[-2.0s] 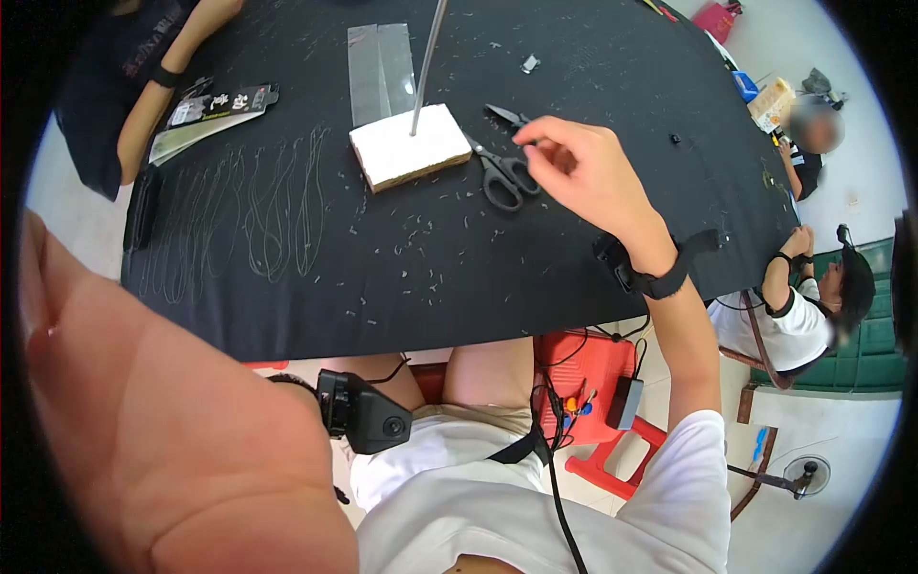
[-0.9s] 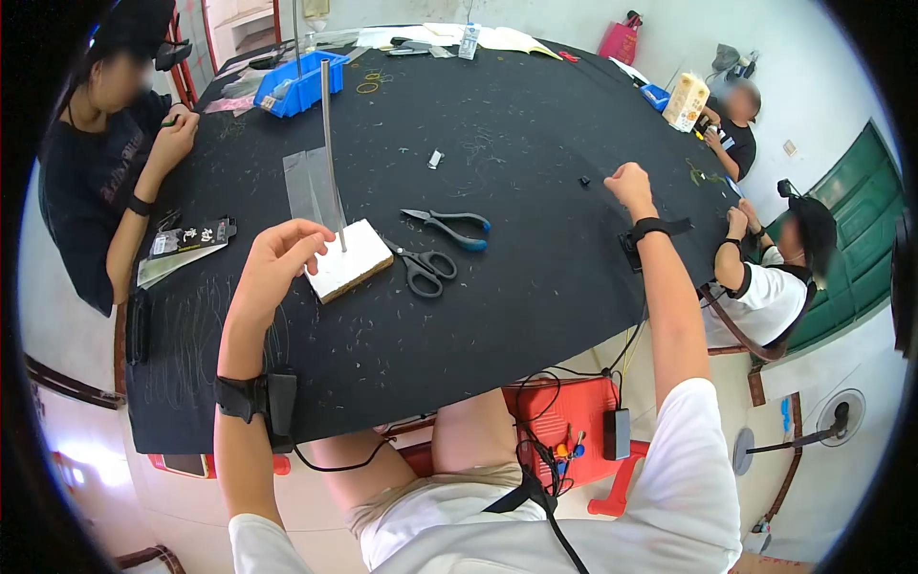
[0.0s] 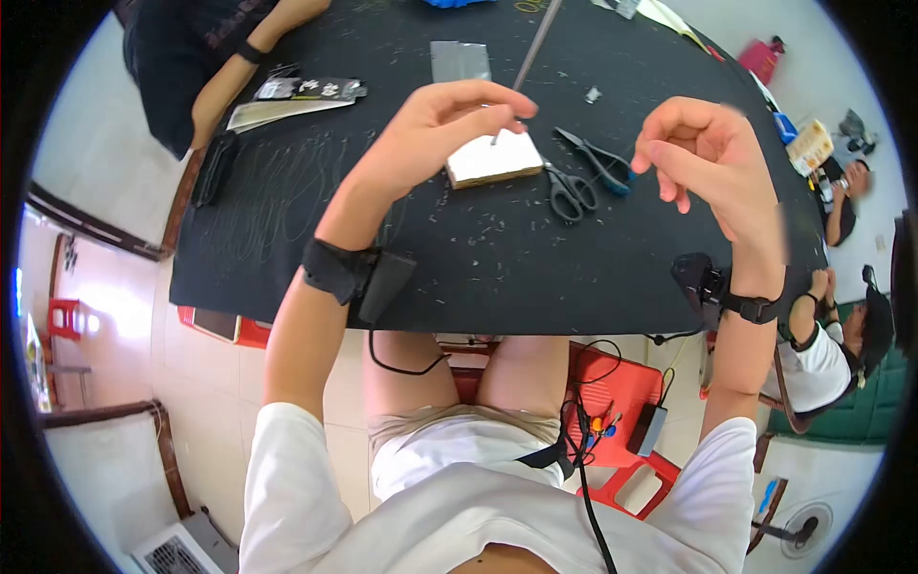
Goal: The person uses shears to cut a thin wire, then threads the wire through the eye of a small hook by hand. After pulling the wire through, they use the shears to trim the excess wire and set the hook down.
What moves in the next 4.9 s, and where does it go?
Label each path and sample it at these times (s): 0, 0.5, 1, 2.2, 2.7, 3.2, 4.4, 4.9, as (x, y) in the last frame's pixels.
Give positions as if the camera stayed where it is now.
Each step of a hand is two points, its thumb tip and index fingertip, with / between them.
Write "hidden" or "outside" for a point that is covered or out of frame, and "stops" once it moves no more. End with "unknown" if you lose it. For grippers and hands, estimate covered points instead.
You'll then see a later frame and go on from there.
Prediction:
thin dark wire: (638, 151) (554, 119) (513, 93) (534, 104) (546, 91) (542, 93) (537, 107) (536, 108)
left hand: (507, 113)/(527, 113) (542, 158)/(561, 191) (522, 108)/(520, 151) (493, 95)/(525, 118) (523, 134)/(534, 141) (521, 144)/(518, 149) (525, 145)/(530, 145) (518, 140)/(522, 146)
right hand: (653, 145)/(645, 146) (584, 85)/(570, 86) (538, 140)/(527, 137) (540, 147)/(524, 137) (561, 120)/(545, 110) (562, 121)/(547, 110) unknown

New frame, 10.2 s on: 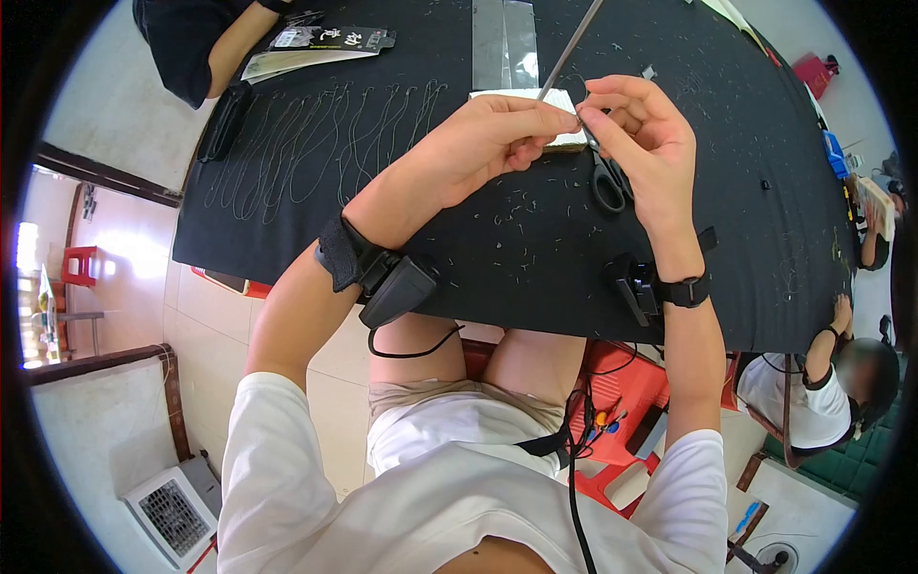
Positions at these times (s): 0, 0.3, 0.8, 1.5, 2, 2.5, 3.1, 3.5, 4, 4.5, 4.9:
right hand: (593, 118)/(593, 86) (596, 121)/(593, 85) (589, 122)/(587, 86) (605, 116)/(601, 96) (592, 121)/(584, 105) stops

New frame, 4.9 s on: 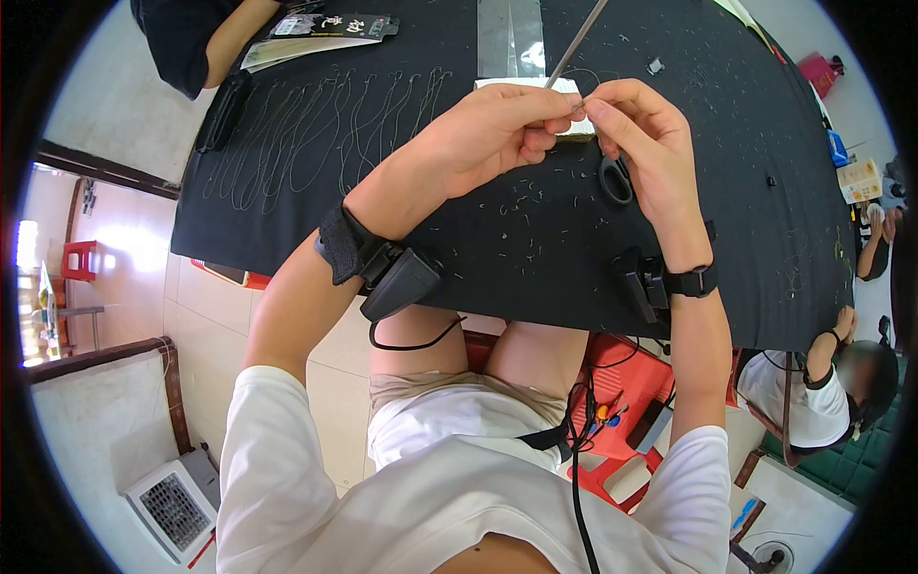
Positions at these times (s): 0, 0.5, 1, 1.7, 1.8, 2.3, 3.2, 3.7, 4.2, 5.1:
left hand: (572, 97)/(575, 121) (579, 105)/(582, 128) (581, 112)/(588, 106) (582, 119)/(587, 111) (583, 122)/(588, 114) (580, 115)/(585, 111) (567, 96)/(573, 99) stops
right hand: (601, 108)/(589, 98) (603, 106)/(589, 99) (613, 100)/(600, 113) (611, 102)/(608, 122) (611, 100)/(608, 124) (610, 101)/(606, 126) (598, 105)/(582, 98) (603, 103)/(590, 99) unknown

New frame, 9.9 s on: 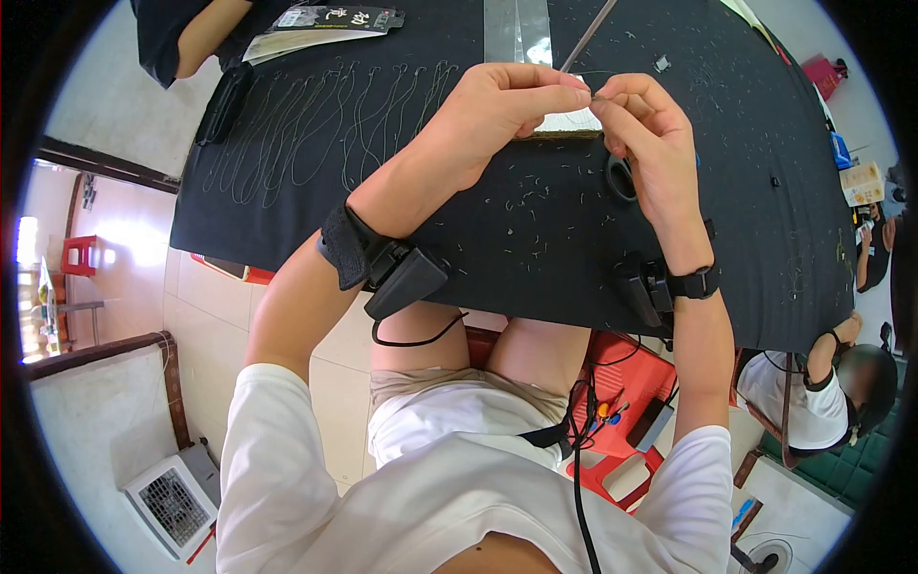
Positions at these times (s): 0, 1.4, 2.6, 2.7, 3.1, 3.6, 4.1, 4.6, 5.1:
thin dark wire: (595, 73) (595, 77) (597, 76) (596, 76) (599, 77) (601, 79) (589, 123) (568, 127) (540, 121)
left hand: (577, 96)/(580, 95) (581, 88)/(577, 113) (576, 97)/(579, 95) (575, 97)/(579, 97) (581, 101)/(582, 101) (582, 98)/(587, 103) (578, 73)/(590, 109) (584, 71)/(604, 94) (530, 20)/(564, 10)

